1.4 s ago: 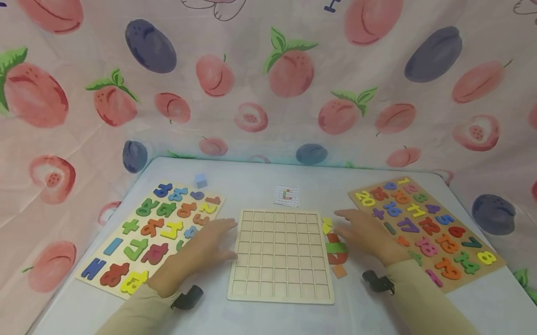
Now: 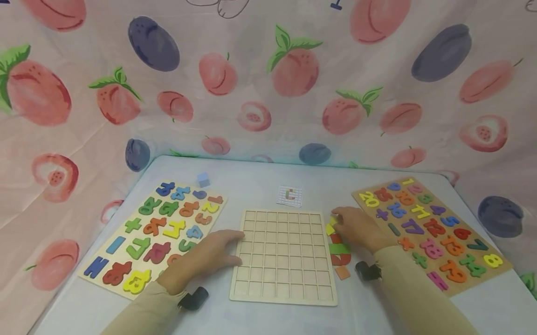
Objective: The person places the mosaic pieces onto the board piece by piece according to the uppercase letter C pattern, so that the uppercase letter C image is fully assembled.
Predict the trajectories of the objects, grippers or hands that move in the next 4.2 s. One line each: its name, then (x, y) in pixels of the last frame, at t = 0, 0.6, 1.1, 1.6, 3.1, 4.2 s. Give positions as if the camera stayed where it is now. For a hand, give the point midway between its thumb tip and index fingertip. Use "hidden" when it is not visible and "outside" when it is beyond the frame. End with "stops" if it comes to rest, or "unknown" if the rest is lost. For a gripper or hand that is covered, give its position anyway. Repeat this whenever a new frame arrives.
yellow mosaic tile: (333, 221) (333, 223) (336, 221) (319, 221) (273, 225) (272, 226)
right hand: (335, 218) (334, 218) (339, 217) (321, 218) (274, 225) (274, 225)

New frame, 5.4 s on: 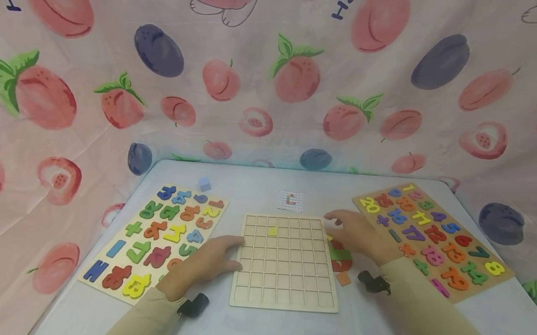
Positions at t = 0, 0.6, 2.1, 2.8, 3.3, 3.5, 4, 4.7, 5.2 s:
red square mosaic tile: (336, 245) (336, 245) (340, 240) (332, 234) (317, 231) (313, 230) (299, 229) (287, 229) (285, 231)
right hand: (326, 223) (338, 234) (342, 239) (333, 233) (318, 232) (314, 231) (301, 230) (290, 229) (287, 230)

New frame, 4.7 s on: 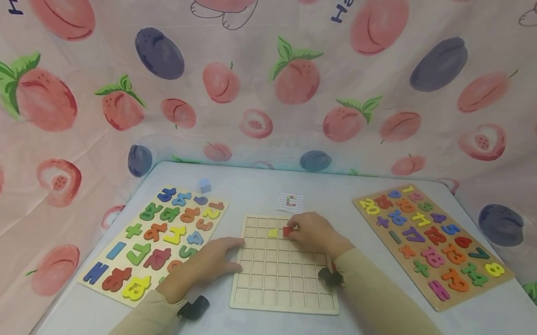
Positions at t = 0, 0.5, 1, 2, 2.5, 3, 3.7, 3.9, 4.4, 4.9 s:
right hand: (290, 230) (287, 231) (286, 232) (300, 220) (318, 222) (328, 228) (331, 234) stops

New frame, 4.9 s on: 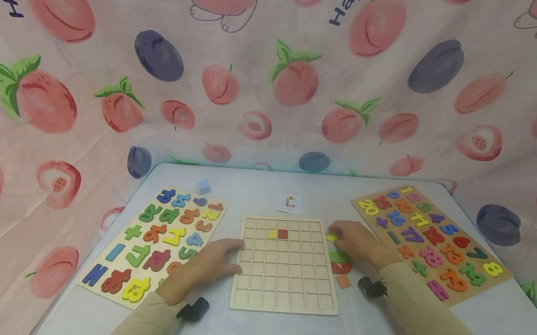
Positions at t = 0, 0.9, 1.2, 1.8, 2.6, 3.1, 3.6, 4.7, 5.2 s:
yellow mosaic tile: (331, 237) (330, 237) (329, 238) (330, 237) (312, 231) (302, 232) (298, 233) (292, 235) (292, 235)
right hand: (333, 236) (329, 236) (329, 237) (330, 237) (312, 231) (302, 231) (297, 232) stops

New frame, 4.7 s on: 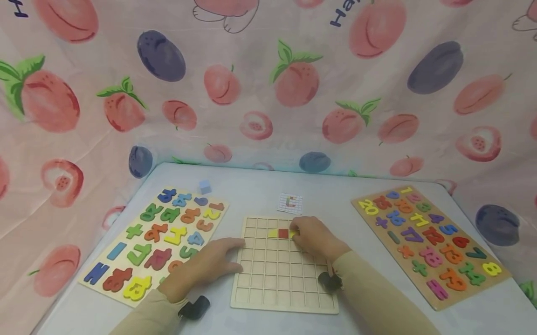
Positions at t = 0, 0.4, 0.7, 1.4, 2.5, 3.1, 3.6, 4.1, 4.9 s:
green square mosaic tile: (334, 256) (334, 256) (334, 256) (334, 256) (333, 250) (332, 244) (332, 243) (331, 241) (323, 236)
right hand: (294, 233) (294, 232) (299, 230) (327, 238) (335, 247) (332, 241) (334, 240) (334, 240) (325, 234)

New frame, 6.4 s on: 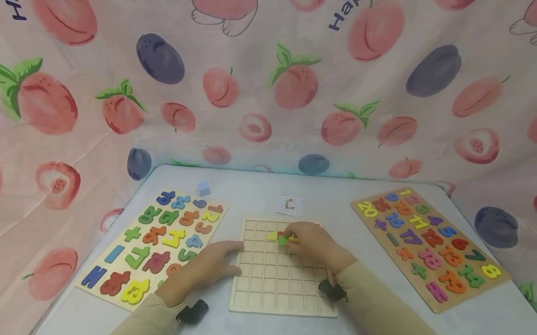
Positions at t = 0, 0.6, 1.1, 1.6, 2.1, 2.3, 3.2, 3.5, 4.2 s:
green square mosaic tile: (283, 240) (277, 242) (273, 243) stops
right hand: (286, 240) (280, 242) (276, 242) (274, 243) (273, 243) (273, 243) (280, 241) (292, 241) (324, 246)

